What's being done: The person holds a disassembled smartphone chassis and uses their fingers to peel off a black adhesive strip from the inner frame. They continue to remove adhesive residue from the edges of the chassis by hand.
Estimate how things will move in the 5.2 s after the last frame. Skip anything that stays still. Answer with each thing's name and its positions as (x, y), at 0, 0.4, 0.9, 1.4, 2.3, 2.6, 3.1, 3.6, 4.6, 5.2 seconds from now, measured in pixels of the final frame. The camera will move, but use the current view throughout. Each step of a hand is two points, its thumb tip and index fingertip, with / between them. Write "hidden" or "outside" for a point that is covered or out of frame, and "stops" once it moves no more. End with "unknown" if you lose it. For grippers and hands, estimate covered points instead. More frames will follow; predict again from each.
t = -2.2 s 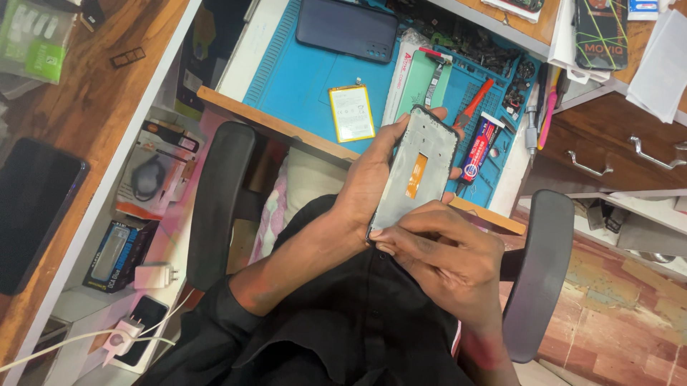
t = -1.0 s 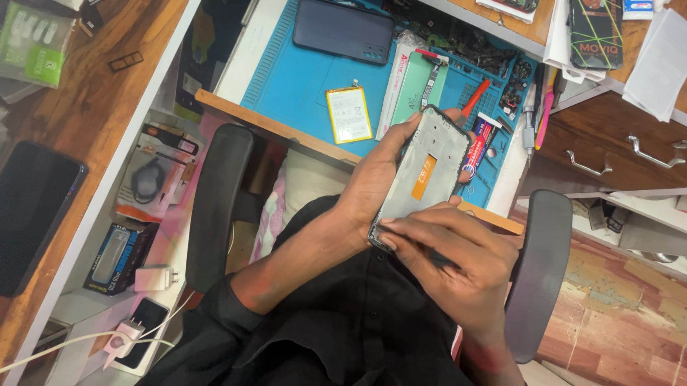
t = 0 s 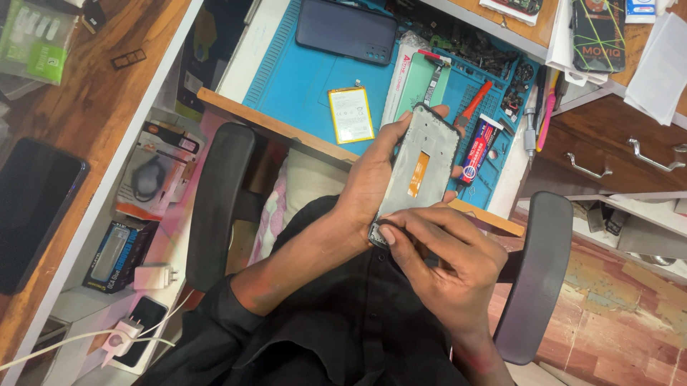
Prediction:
grey smartphone chassis: (416, 178) (415, 180) (413, 177) (412, 175) (411, 175) (410, 174) (410, 176) (417, 209) (437, 193) (438, 200)
left hand: (402, 115)/(447, 109) (399, 116)/(442, 110) (397, 116)/(441, 111) (395, 115)/(439, 108) (394, 111)/(436, 106) (394, 110)/(437, 105) (395, 113)/(437, 109) (418, 136)/(440, 120) (436, 227)/(416, 131) (437, 239)/(426, 157)
right hand: (385, 231)/(392, 216) (381, 238)/(386, 222) (382, 230)/(390, 214) (384, 229)/(389, 215) (383, 234)/(387, 216) (382, 232)/(388, 213) (375, 241)/(380, 225) (469, 164)/(468, 156) (407, 181)/(419, 156) (399, 180)/(410, 162)

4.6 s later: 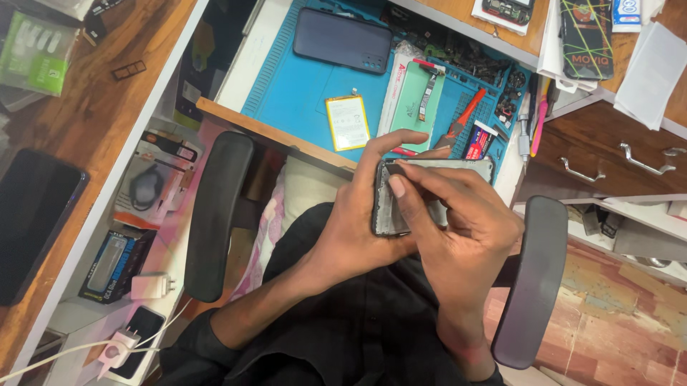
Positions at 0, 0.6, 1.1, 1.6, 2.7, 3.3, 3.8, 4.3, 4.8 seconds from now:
grey smartphone chassis: (433, 196) (434, 203) (443, 216) (444, 214) (438, 216) stops
left hand: (433, 229)/(412, 136) (434, 240)/(422, 161) (438, 253)/(424, 176) (442, 245)/(428, 171) (431, 253)/(419, 179) stops
right hand: (403, 184)/(415, 160) (396, 184)/(406, 166) (403, 203)/(414, 184) (401, 197)/(414, 180) (405, 197)/(414, 178) (403, 199)/(413, 177) (400, 204)/(406, 185) (404, 196)/(415, 176) (403, 196)/(413, 176)

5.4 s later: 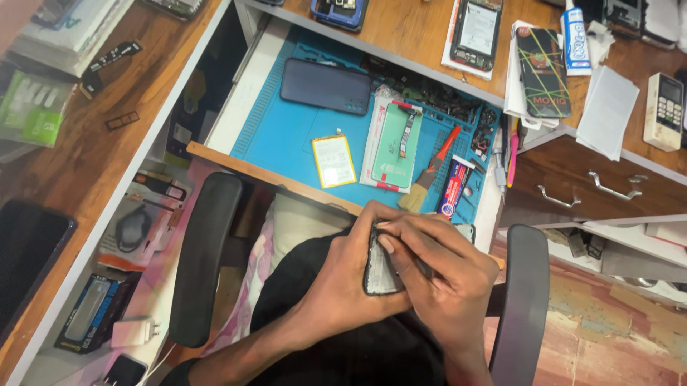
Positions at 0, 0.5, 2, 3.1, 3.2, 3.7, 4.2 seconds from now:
right hand: (389, 238)/(395, 219) (388, 238)/(395, 220) (381, 249)/(384, 232) (385, 246)/(391, 227) (384, 247)/(389, 228) (384, 246)/(389, 228) (388, 245)/(394, 226)

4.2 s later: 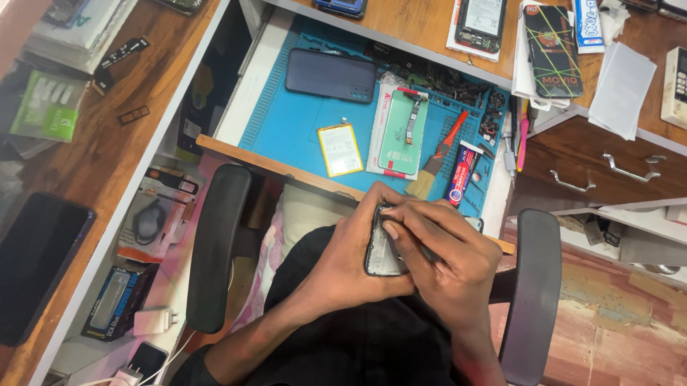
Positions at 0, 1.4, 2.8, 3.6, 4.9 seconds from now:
right hand: (389, 224)/(395, 205) (383, 240)/(383, 226) (394, 226)/(399, 207) (389, 233)/(393, 216) (390, 236)/(396, 217)

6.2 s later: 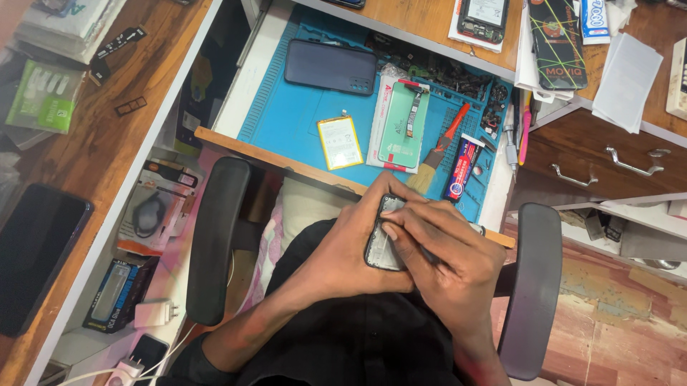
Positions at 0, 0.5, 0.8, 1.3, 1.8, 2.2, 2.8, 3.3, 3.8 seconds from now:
grey smartphone chassis: (424, 243) (422, 244) (421, 243) (424, 244) (423, 244) (426, 245) (428, 241) (427, 243) (414, 254)
left hand: (416, 276)/(410, 199) (413, 276)/(409, 198) (412, 278)/(408, 198) (413, 278)/(410, 199) (416, 278)/(414, 198) (419, 277)/(417, 201) (419, 274)/(417, 193) (418, 277)/(412, 198) (389, 300)/(387, 208)
right hand: (388, 227)/(395, 208) (390, 226)/(397, 207) (388, 224)/(395, 205) (388, 229)/(394, 212) (389, 232)/(393, 214) (392, 233)/(398, 213) (390, 230)/(396, 211) (396, 240)/(400, 222) (484, 186)/(446, 198)

